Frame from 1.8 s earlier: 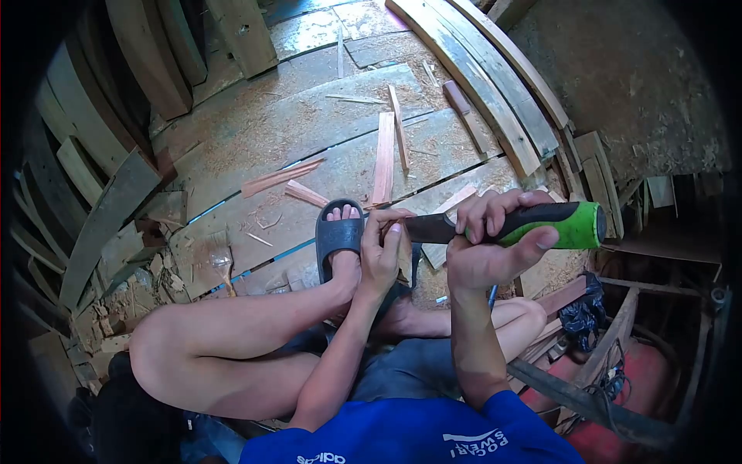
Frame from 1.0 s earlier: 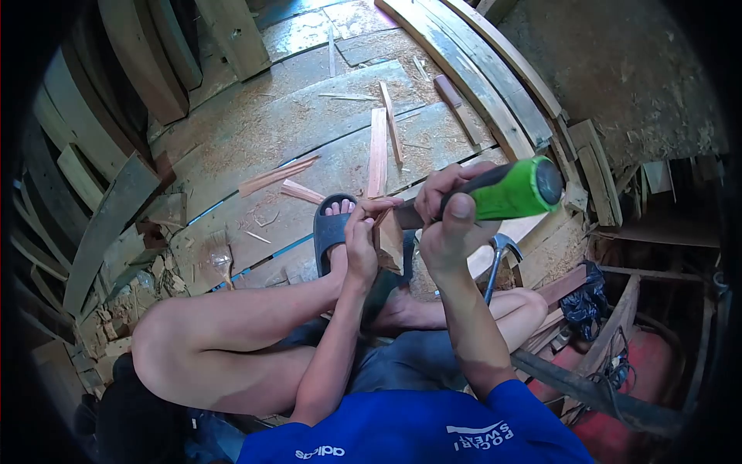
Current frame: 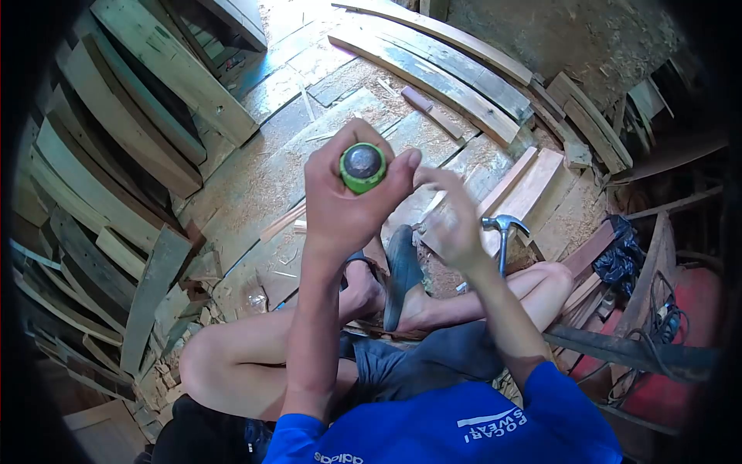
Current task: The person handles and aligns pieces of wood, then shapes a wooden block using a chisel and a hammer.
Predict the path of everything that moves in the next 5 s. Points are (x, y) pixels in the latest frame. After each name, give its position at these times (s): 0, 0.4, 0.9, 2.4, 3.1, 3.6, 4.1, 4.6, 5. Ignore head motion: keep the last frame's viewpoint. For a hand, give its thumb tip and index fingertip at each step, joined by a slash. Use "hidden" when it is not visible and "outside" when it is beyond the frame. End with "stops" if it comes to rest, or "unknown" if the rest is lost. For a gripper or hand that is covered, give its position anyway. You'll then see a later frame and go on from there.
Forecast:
green-handled chisel: (363, 174) (342, 189) (350, 184) (365, 179) (365, 179) (369, 177) (358, 186) (355, 183) (345, 194)
claw hammer: (503, 253) (497, 277) (521, 253) outside (483, 110) (671, 137) (522, 93) (603, 129) (537, 144)
left hand: (414, 158)/(384, 172) (394, 166)/(374, 186) (382, 167)/(370, 183) (396, 166)/(385, 182) (399, 171)/(385, 188) (401, 172)/(392, 186) (393, 172)/(380, 187) (386, 178)/(370, 191) (386, 174)/(366, 188)
right hand: (423, 216)/(424, 173) (489, 262)/(513, 250) (507, 246)/(512, 257) (586, 100)/(589, 104) (538, 144)/(548, 135) (600, 78)/(599, 85) (551, 150)/(556, 141) (541, 148)/(542, 147) (555, 169)/(550, 161)

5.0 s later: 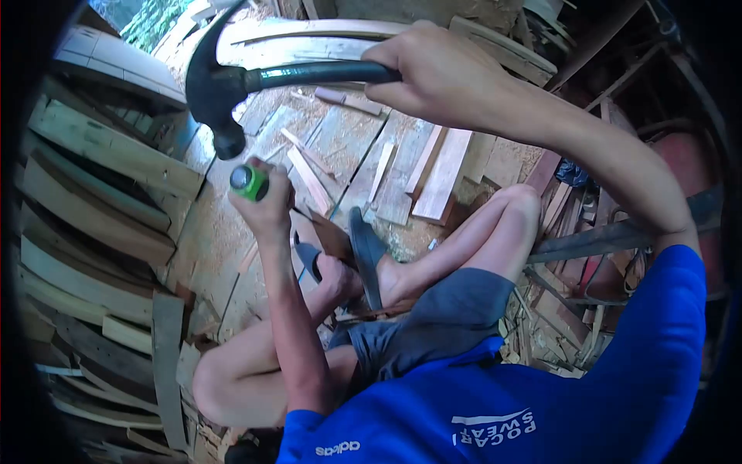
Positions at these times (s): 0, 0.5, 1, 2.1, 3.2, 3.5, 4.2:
green-handled chisel: (255, 188) (255, 186) (252, 158) (250, 165) (263, 174) (265, 173) (278, 178)
claw hammer: (330, 73) outside (311, 47) (234, 2) (363, 2) (360, 15) (339, 83)
left hand: (280, 159)/(269, 177) (279, 162)/(275, 181) (275, 137)/(269, 152) (252, 129)/(248, 139) (278, 150)/(271, 158) (284, 155)/(280, 168) (299, 154)/(291, 169)
right hand: (381, 83)/(387, 81) (335, 84)/(344, 68) (365, 68)/(378, 65) (272, 20)/(274, 15) (326, 31)/(352, 22) (334, 43)/(342, 39) (384, 90)/(395, 72)

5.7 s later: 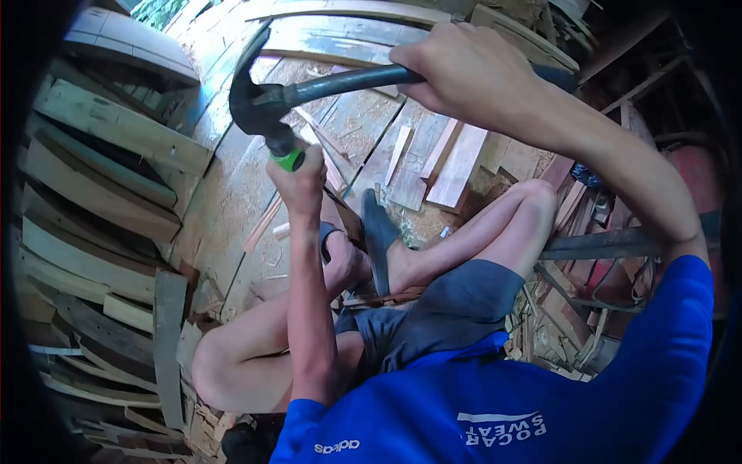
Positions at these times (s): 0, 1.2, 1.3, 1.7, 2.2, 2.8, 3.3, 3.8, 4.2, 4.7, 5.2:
green-handled chisel: (292, 162) (301, 169) (304, 165) (300, 170) (300, 169) (307, 167) (310, 171) (309, 169) (308, 174) stops
claw hammer: (365, 79) (371, 79) (213, 27) (375, 100) (191, 6) (315, 17) (362, 64) (378, 105) (382, 80) (363, 93) (365, 60)
left hand: (315, 143)/(308, 155) (322, 151)/(315, 164) (324, 149)/(318, 161) (321, 151)/(315, 163) (319, 152)/(313, 165) (325, 153)/(318, 165) (328, 152)/(323, 165) (326, 154)/(319, 167) (322, 153)/(322, 161) (318, 163)/(315, 155) (325, 161)/(310, 138)
right hand: (403, 79)/(410, 65) (407, 93)/(407, 85) (389, 60)/(393, 64) (397, 89)/(407, 81) (387, 70)/(393, 59) (376, 74)/(381, 70) (394, 71)/(395, 59) (405, 108)/(408, 94) (407, 93)/(411, 87) (388, 105)/(396, 97) (395, 84)/(400, 74)

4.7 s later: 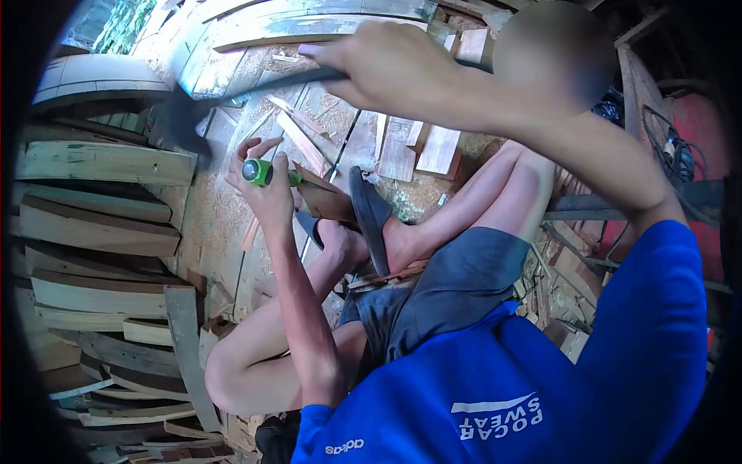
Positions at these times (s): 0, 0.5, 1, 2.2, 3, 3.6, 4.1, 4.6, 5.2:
green-handled chisel: (272, 175) (276, 174) (286, 175) (332, 134) (292, 127) (266, 124) (289, 158) (304, 162) (259, 115)
claw hammer: (301, 78) (290, 41) (407, 86) (422, 134) stops
wooden block: (327, 201) (327, 201) (327, 201) (326, 181) (327, 187) (329, 191) (338, 197) (327, 209) (329, 192)
left hand: (281, 158)/(277, 150) (288, 155)/(270, 133) (308, 161)/(261, 140) (344, 169)/(314, 150) (309, 191)/(297, 181) (328, 191)/(310, 176) (301, 177)/(305, 187) (287, 173)/(295, 181) (290, 185)/(287, 185)
right hand: (329, 85)/(342, 72) (328, 59)/(336, 45) (406, 96)/(419, 104) (307, 135)/(298, 132) (232, 140)/(228, 147) (248, 131)/(246, 129) (245, 151)/(260, 154) (307, 156)/(325, 168) (237, 48)/(269, 72)

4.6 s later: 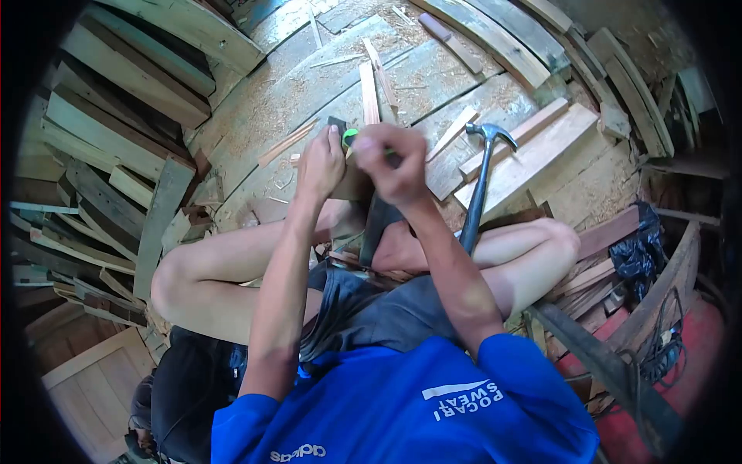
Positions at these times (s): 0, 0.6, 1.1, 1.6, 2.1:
green-handled chisel: (358, 140) (339, 87) (326, 114) (305, 111) (263, 100)
wooden block: (354, 182) (357, 165) (351, 166) (346, 173) (340, 181)
left hand: (338, 129)/(341, 139) (334, 142)/(331, 139) (335, 139)/(336, 136) (330, 107)/(330, 111) (326, 142)/(332, 139)
right hand: (366, 137)/(375, 158) outside/(378, 46) (361, 16)/(384, 67) (275, 95)/(296, 112) (247, 100)/(246, 108)

